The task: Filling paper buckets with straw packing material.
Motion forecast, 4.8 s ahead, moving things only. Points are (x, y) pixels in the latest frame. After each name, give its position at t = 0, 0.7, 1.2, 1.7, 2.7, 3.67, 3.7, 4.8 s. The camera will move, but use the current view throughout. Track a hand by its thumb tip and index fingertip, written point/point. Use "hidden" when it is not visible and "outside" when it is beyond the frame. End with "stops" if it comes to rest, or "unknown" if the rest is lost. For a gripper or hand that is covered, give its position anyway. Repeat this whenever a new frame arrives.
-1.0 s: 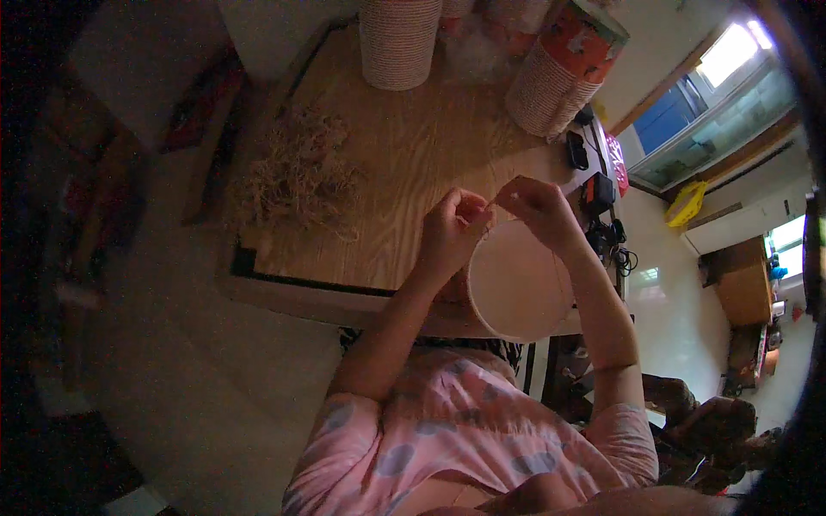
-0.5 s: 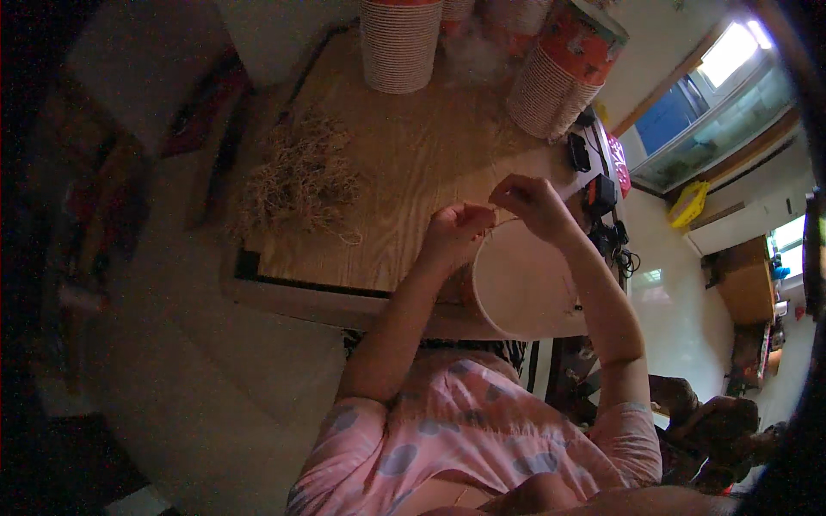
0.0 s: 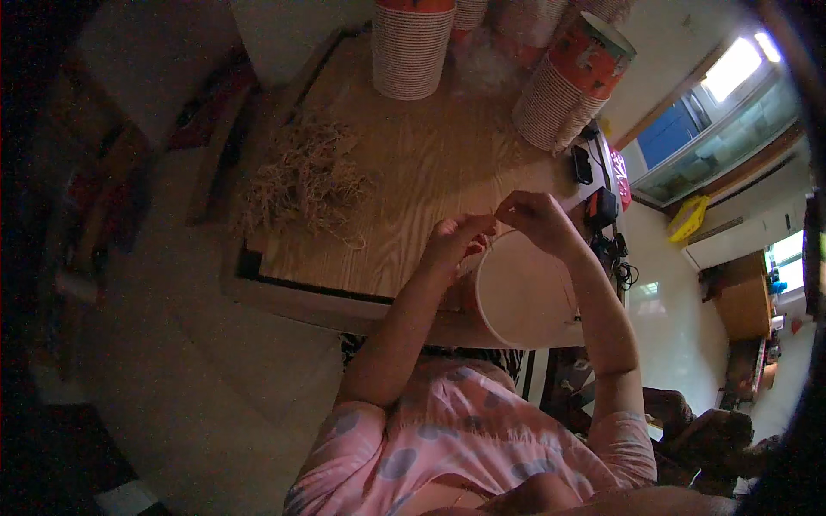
orange printed paper bucket: (527, 289) (525, 291) (525, 301) (516, 314) (510, 308) (508, 299) (508, 299) (501, 307)
thin twine handle string: (494, 228) (504, 226) (508, 236) (524, 254) (521, 271) (520, 270) (520, 271) (537, 259)
left hand: (486, 217)/(488, 223) (481, 242)/(483, 245) (492, 270)/(481, 263) (496, 294)/(491, 285) (504, 289)/(504, 274) (506, 302)/(495, 269) (506, 300)/(495, 267) (467, 281)/(472, 265)
right hand: (502, 213)/(501, 215) (521, 213)/(522, 213) (533, 207)/(532, 202) (527, 255)/(527, 250) (528, 257)/(526, 252) (533, 251)/(532, 246) (532, 252)/(530, 247) (560, 265)/(561, 264)

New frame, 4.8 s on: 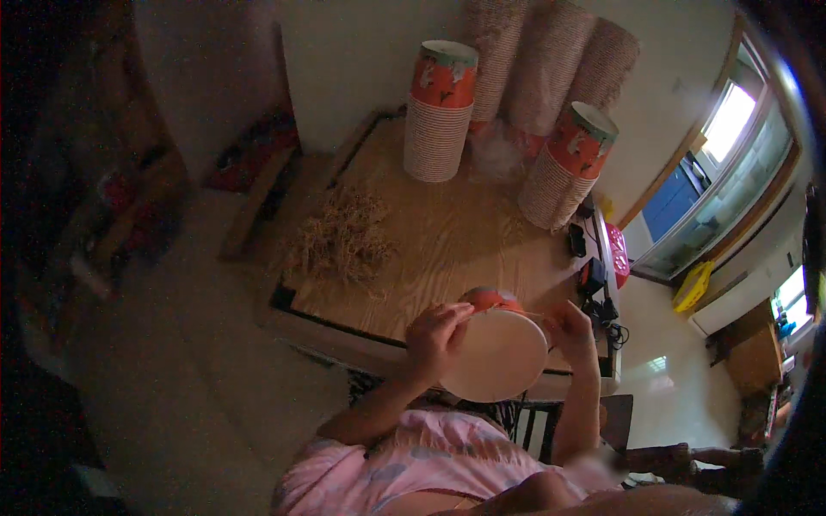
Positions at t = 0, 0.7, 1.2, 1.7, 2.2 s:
orange printed paper bucket: (493, 347) (498, 372) (563, 318) (661, 168) (600, 105)
left hand: (466, 325)/(471, 311) (472, 407)/(489, 397) (448, 365)/(446, 337) (445, 327)/(438, 305) (444, 339)/(437, 316)
right hand: (546, 318)/(548, 317) (535, 347)/(534, 314) (622, 327)/(621, 299) (697, 188)/(700, 162) (634, 116)/(631, 96)

